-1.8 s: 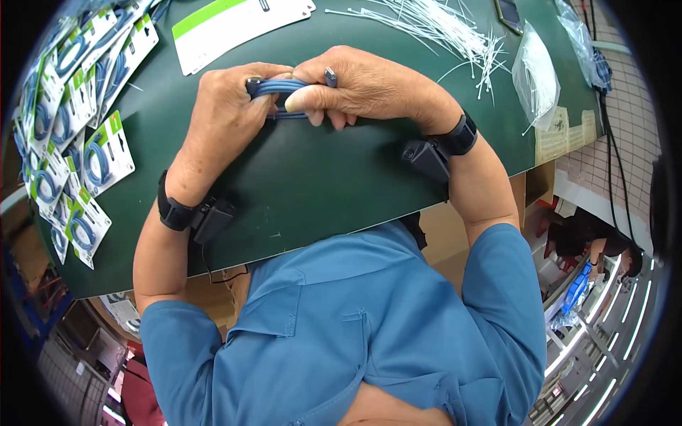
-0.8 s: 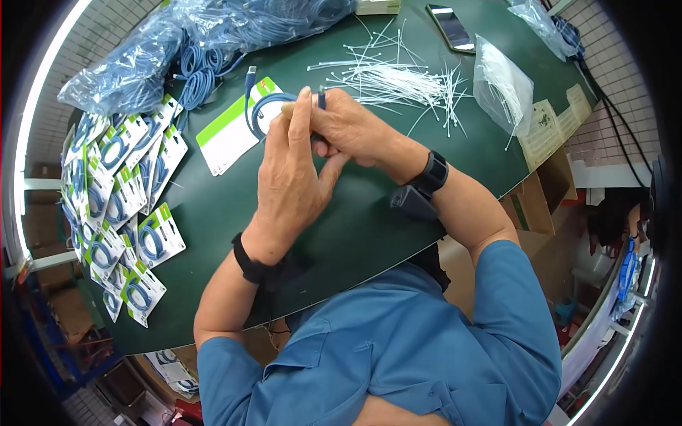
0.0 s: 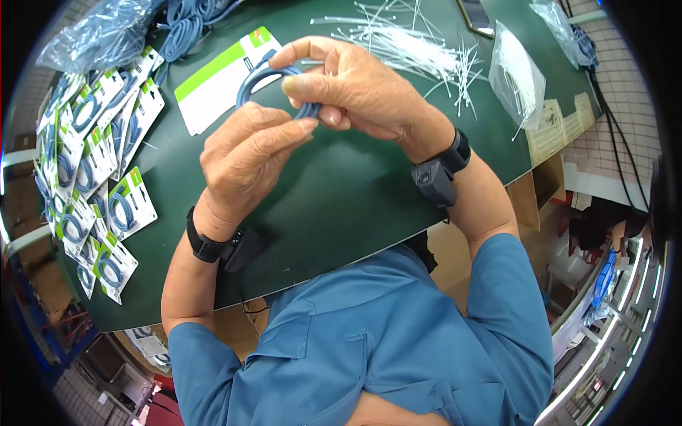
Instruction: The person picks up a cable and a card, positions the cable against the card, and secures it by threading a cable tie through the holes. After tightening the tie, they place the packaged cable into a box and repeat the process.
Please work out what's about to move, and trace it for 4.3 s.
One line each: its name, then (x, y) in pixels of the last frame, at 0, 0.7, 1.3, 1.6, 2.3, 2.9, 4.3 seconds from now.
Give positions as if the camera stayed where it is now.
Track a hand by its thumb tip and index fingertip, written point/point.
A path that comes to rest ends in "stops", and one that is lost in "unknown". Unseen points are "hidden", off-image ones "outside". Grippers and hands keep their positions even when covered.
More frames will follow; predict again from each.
coiled blue USB cable: (277, 92) (278, 156) (254, 140) (254, 136) (326, 6) (308, 24) (264, 79)
green and white packaging card: (224, 83) (224, 83) (224, 83) (224, 83) (240, 76) (217, 60) (212, 123)
left hand: (303, 133)/(310, 118) (271, 219)/(294, 200) (254, 195)/(275, 186) (250, 192)/(267, 185) (236, 112)/(212, 68) (205, 91)/(203, 67) (245, 145)/(252, 131)
right hand: (285, 86)/(277, 67) (318, 201)/(304, 180) (300, 169)/(297, 162) (292, 174)/(288, 170) (337, 35)/(338, 23) (318, 51)/(319, 40) (264, 135)/(277, 124)

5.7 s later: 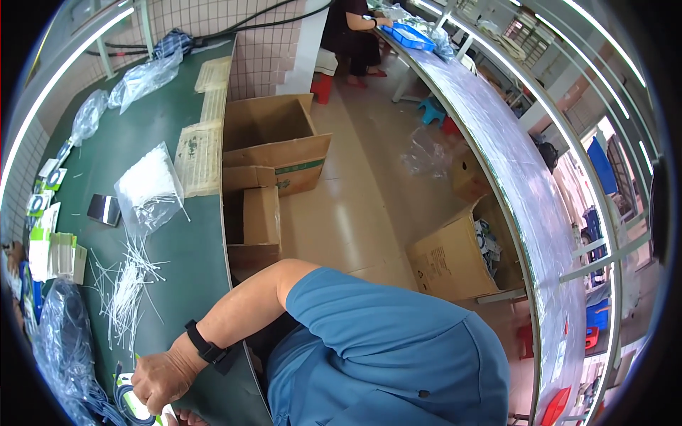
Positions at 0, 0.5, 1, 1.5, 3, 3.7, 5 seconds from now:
coiled blue USB cable: (132, 403) (122, 401) (135, 409) (146, 403) (161, 407) (152, 407) (153, 418)
green and white packaging card: (149, 407) (145, 410) (146, 401) (155, 401) (172, 405) (158, 403) (154, 409)
left hand: (170, 417)/(169, 404) (162, 423)/(159, 406) (158, 411)/(150, 401) (166, 413)/(162, 398) (159, 410)/(161, 403) (154, 413)/(151, 408) (152, 423)/(149, 422)
right hand: (158, 410)/(163, 408) (152, 415)/(151, 412) (149, 407)/(140, 407) (162, 395)/(152, 400) (177, 403)/(168, 407) outside (142, 347)/(137, 341)

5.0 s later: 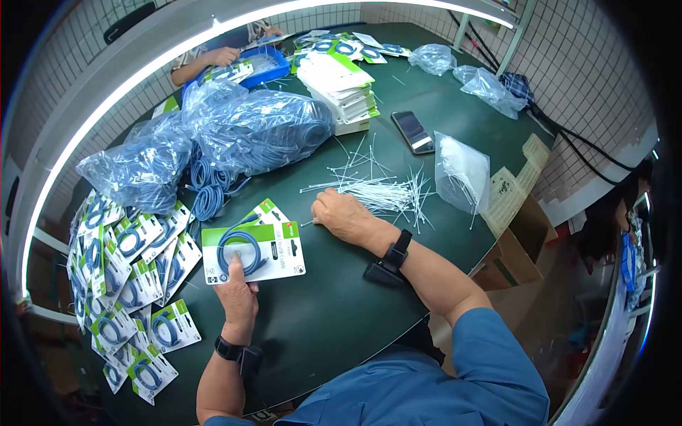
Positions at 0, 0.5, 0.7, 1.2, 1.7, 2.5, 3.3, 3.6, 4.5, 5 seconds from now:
coiled blue USB cable: (240, 252) (241, 251) (244, 253) (250, 253) (236, 247) (267, 289) (373, 321) (379, 322) (377, 324) (373, 323)
green and white packaging card: (254, 252) (254, 251) (257, 252) (261, 254) (250, 247) (269, 280) (334, 348) (339, 351) (336, 353) (330, 353)
white cable tie: (313, 220) (315, 213) (320, 212) (330, 174) (323, 135) (309, 199) (305, 293) (303, 300) (301, 307) (304, 318)
left hand: (234, 254)/(230, 247) (237, 254)/(234, 247) (240, 254)/(236, 246) (245, 256)/(243, 248) (234, 252)/(230, 243) (260, 289)/(257, 281) (308, 342)/(326, 332) (298, 355)/(320, 341) (304, 354)/(319, 339) (310, 341)/(319, 330)
right hand: (316, 222)/(319, 216) (323, 215)/(319, 207) (327, 209)/(323, 206) (331, 179)/(333, 177) (321, 143)/(322, 145) (308, 209)/(303, 206) (303, 311)/(298, 292) (303, 316)/(298, 298) (304, 317)/(294, 306) (313, 323)/(306, 317)

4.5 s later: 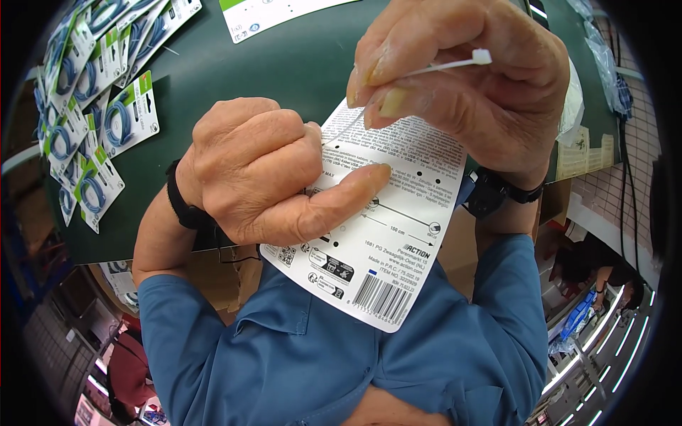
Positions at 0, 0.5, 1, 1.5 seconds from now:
coiled blue USB cable: (466, 190) (466, 187) (406, 169) outside
green and white packaging card: (373, 204) (372, 204) (344, 152) outside
white cable tie: (403, 78) (362, 115) outside outside
left hand: (311, 183)/(362, 169) (337, 165)/(382, 151) (322, 147)/(355, 119) outside
right hand: (394, 105)/(387, 68) (373, 133)/(370, 114) (389, 23)/outside outside

